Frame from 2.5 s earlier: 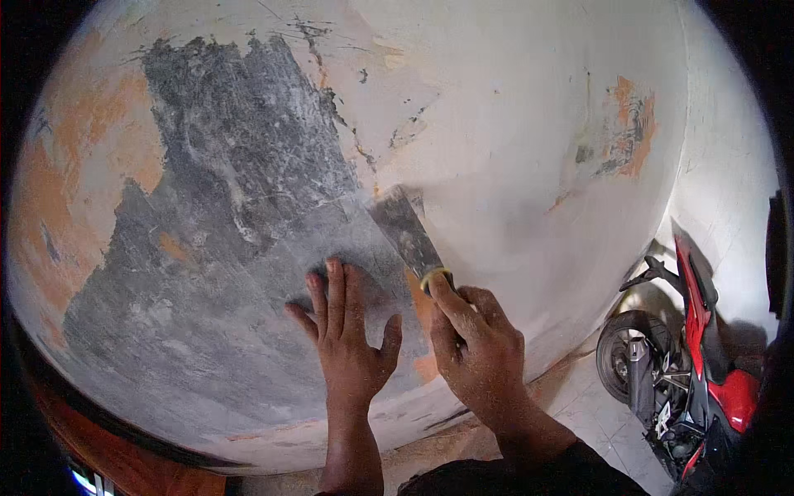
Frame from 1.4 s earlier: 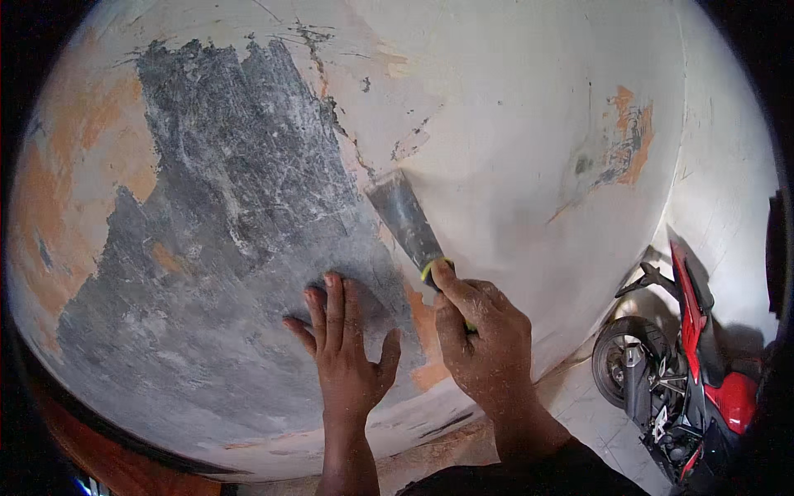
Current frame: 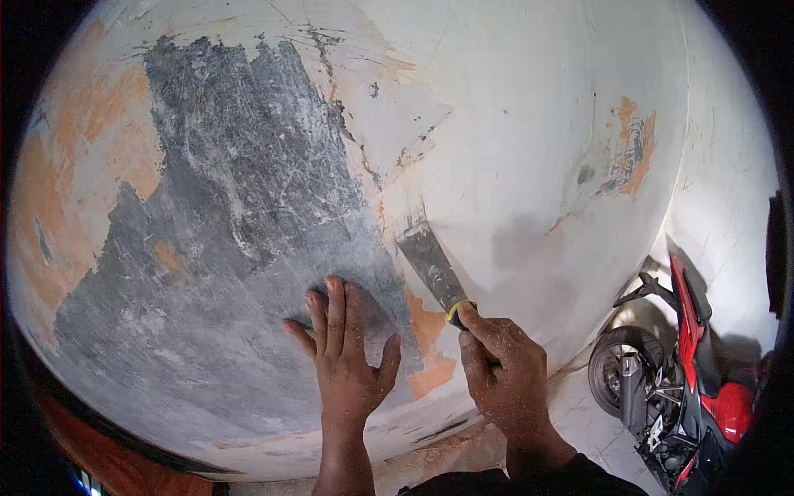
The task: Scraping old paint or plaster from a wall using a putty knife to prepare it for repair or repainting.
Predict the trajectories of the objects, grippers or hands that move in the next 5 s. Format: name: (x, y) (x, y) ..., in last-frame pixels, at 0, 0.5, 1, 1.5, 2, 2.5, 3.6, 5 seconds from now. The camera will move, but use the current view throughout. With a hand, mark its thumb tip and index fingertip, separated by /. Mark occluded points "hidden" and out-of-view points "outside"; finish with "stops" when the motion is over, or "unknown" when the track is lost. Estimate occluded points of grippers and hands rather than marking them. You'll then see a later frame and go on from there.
putty knife with black and yellow handle: (452, 298) (438, 250) (439, 267) (440, 299) (429, 274) (409, 233) (417, 305) (411, 297)
left hand: (390, 335)/(345, 286) (392, 335)/(347, 285) (389, 332)/(342, 284) (393, 333)/(349, 285) (396, 331)/(355, 282) (402, 314)/(392, 268) (430, 324)/(442, 327) (424, 311)/(442, 327)
right hand: (468, 334)/(464, 305) (457, 285)/(450, 257) (454, 312)/(451, 278) (455, 340)/(450, 308) (437, 327)/(437, 283) (416, 295)/(416, 242) (438, 248)/(404, 152) (449, 209)/(408, 149)

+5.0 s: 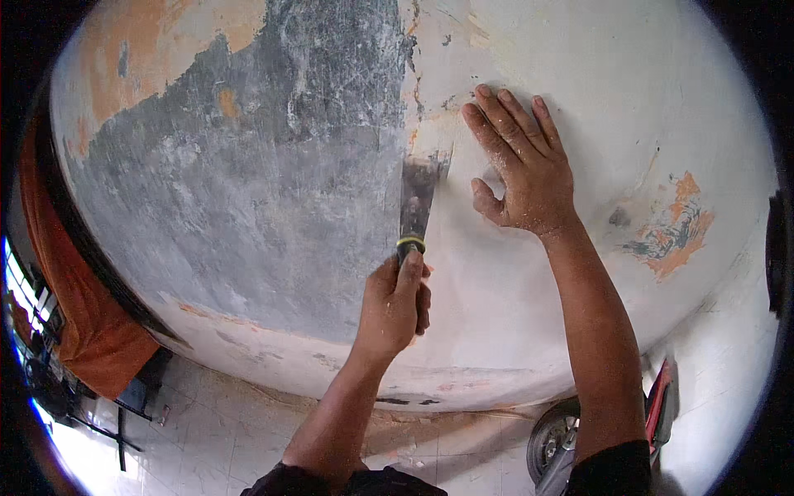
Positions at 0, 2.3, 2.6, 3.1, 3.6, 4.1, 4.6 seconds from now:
putty knife with black and yellow handle: (412, 238) (414, 244) (413, 241) (411, 238) (403, 234) (407, 223) (404, 249)
left hand: (416, 255)/(425, 281) (416, 247)/(429, 276) (417, 249)/(427, 276) (413, 249)/(426, 274) (385, 247)/(423, 263) (409, 240)/(407, 258) (407, 257)/(421, 281)

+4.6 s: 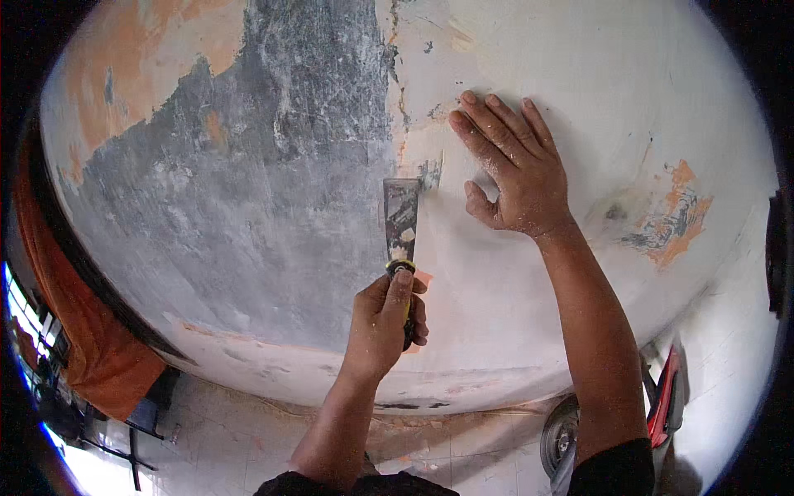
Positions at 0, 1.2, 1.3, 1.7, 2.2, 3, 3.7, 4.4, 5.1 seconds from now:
putty knife with black and yellow handle: (401, 258) (407, 216) (416, 244) (426, 254) (428, 237) (430, 210) (429, 222) (406, 255) (400, 262)
left hand: (404, 266)/(420, 288) (411, 222)/(422, 255) (422, 250)/(430, 281) (431, 258)/(441, 285) (437, 242)/(446, 269) (436, 220)/(448, 249) (436, 225)/(445, 254) (409, 258)/(422, 287) (407, 267)/(414, 292)

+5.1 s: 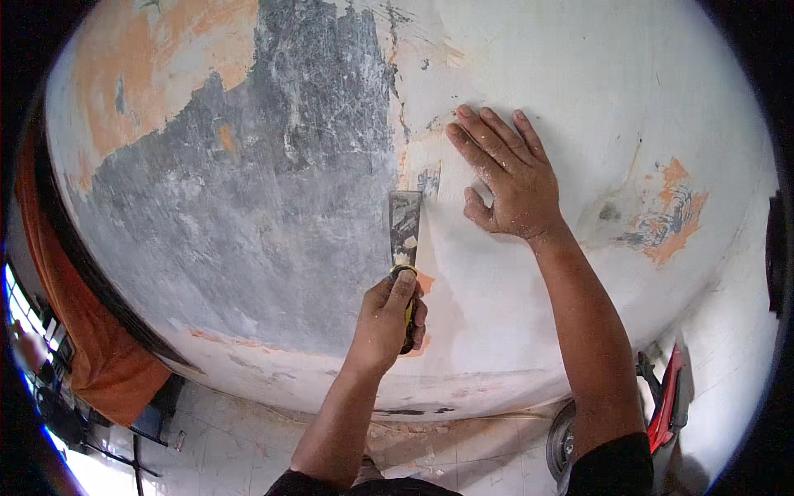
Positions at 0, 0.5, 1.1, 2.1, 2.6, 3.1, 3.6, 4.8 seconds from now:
putty knife with black and yellow handle: (403, 265) (387, 234) (381, 265) (388, 229) (395, 228) (384, 251) (392, 216) (392, 219)
left hand: (410, 270)/(417, 293) (395, 241)/(396, 272) (387, 270)/(393, 300) (391, 235)/(401, 265) (400, 236)/(408, 267) (388, 255)/(396, 284) (396, 219)/(407, 255) (396, 226)/(398, 262)
right hand: (478, 187)/(452, 125) (476, 186)/(448, 126) (480, 186)/(453, 127) (457, 167)/(430, 121) (466, 173)/(437, 121) (461, 175)/(431, 122) unknown

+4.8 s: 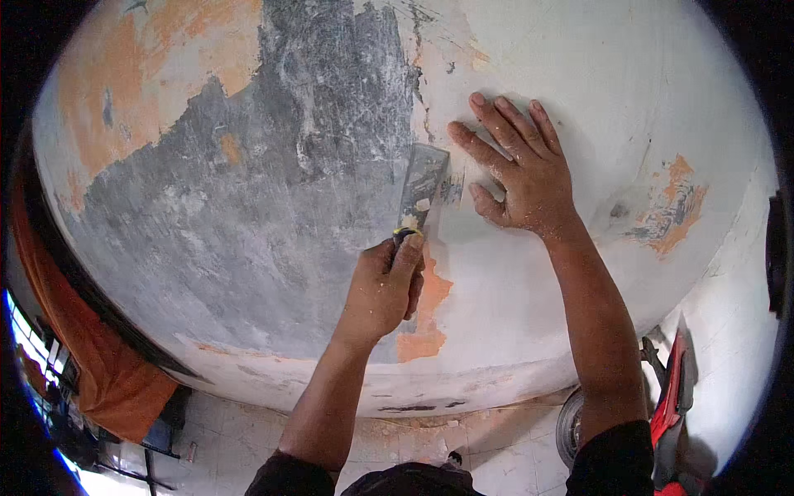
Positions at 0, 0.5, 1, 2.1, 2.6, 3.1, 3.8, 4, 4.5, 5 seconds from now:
putty knife with black and yellow handle: (408, 228) (423, 255) (426, 272) (437, 265) (430, 272) (423, 268) (433, 260) (444, 235) (456, 270) (458, 266)
left hand: (414, 236)/(417, 272) (425, 258)/(436, 293) (433, 272)/(442, 301) (441, 271)/(450, 299) (433, 275)/(446, 300) (423, 272)/(438, 299) (433, 264)/(429, 291) (435, 241)/(422, 256) (405, 211)/(391, 151) (402, 206)/(386, 146)
right hand: (478, 183)/(451, 129) (489, 184)/(460, 130) (482, 191)/(455, 137) (475, 231)/(469, 186) (458, 257)/(457, 212) (464, 253)/(459, 221) (419, 334)/(450, 274) (433, 302)/(466, 249) (442, 321)/(478, 278) (449, 320)/(467, 273)

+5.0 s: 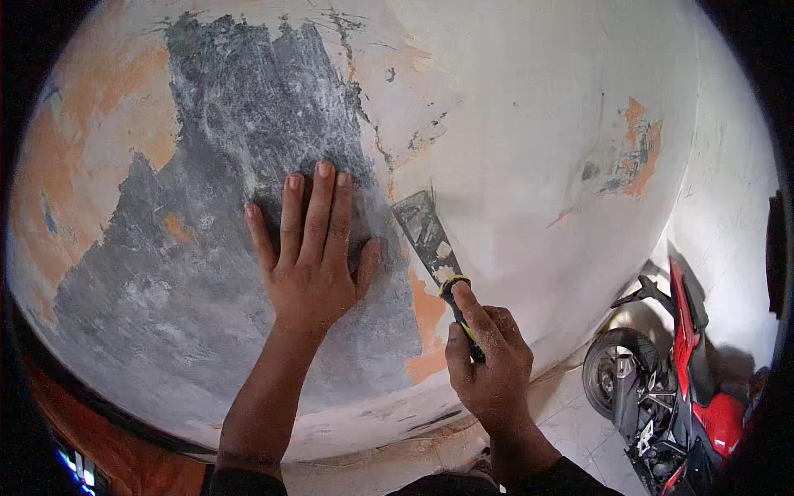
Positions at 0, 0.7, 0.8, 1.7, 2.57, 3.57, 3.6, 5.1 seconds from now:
putty knife with black and yellow handle: (450, 278) (456, 282) (444, 246) (460, 275) (453, 293) (451, 292) (454, 302) (451, 303)
left hand: (373, 234)/(339, 176) (370, 234)/(340, 180) (369, 236)/(341, 181) (365, 232)/(343, 178) (366, 235)/(342, 181) (352, 239)/(338, 182) (352, 239)/(338, 182) (347, 234)/(337, 178)
right hand: (458, 334)/(462, 283) (465, 334)/(466, 289) (456, 307)/(455, 258) (474, 332)/(474, 285) (459, 334)/(467, 285) (461, 348)/(463, 304) (463, 355)/(463, 313) (456, 353)/(459, 312)

